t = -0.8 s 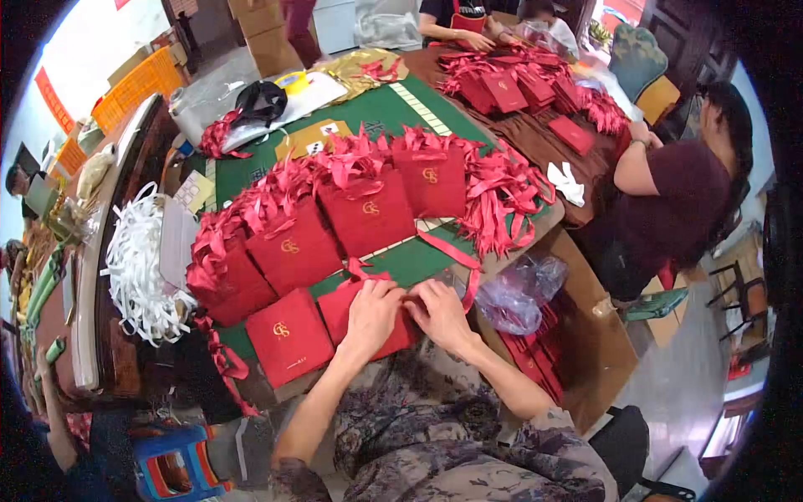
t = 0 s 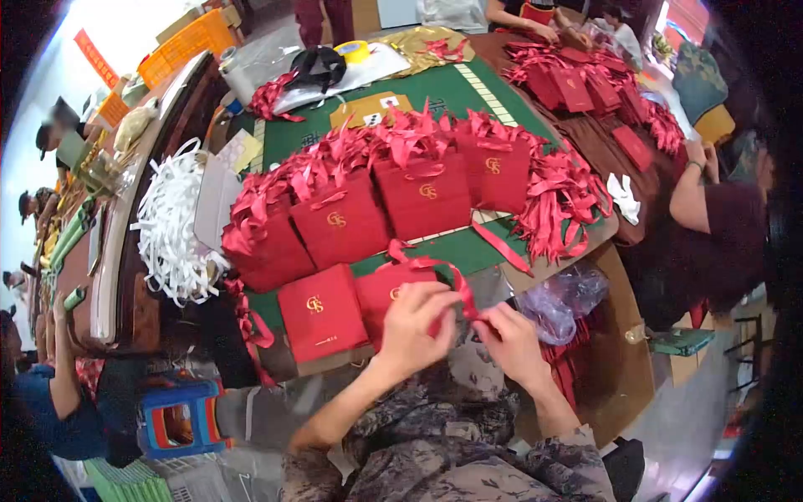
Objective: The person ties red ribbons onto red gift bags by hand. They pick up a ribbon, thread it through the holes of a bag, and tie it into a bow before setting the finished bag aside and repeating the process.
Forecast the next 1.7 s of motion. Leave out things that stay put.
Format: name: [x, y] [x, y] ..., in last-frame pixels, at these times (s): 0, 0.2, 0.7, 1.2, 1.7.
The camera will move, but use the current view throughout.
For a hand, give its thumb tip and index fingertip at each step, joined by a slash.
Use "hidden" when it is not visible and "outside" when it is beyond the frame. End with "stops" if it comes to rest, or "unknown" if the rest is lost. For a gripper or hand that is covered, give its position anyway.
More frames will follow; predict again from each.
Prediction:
red gift bag with gold logo: [397, 301] [397, 301] [397, 301] [400, 306] [423, 313]
red satin ribbon: [460, 286] [447, 283] [440, 288] [431, 269] [445, 275]
left hand: [447, 308]/[454, 291] [468, 322]/[465, 307] [449, 317]/[450, 312] [370, 287]/[367, 270] [403, 292]/[401, 279]
right hand: [480, 324]/[486, 317] [465, 325]/[468, 315] [470, 308]/[475, 302] [427, 297]/[421, 285] [427, 294]/[429, 288]

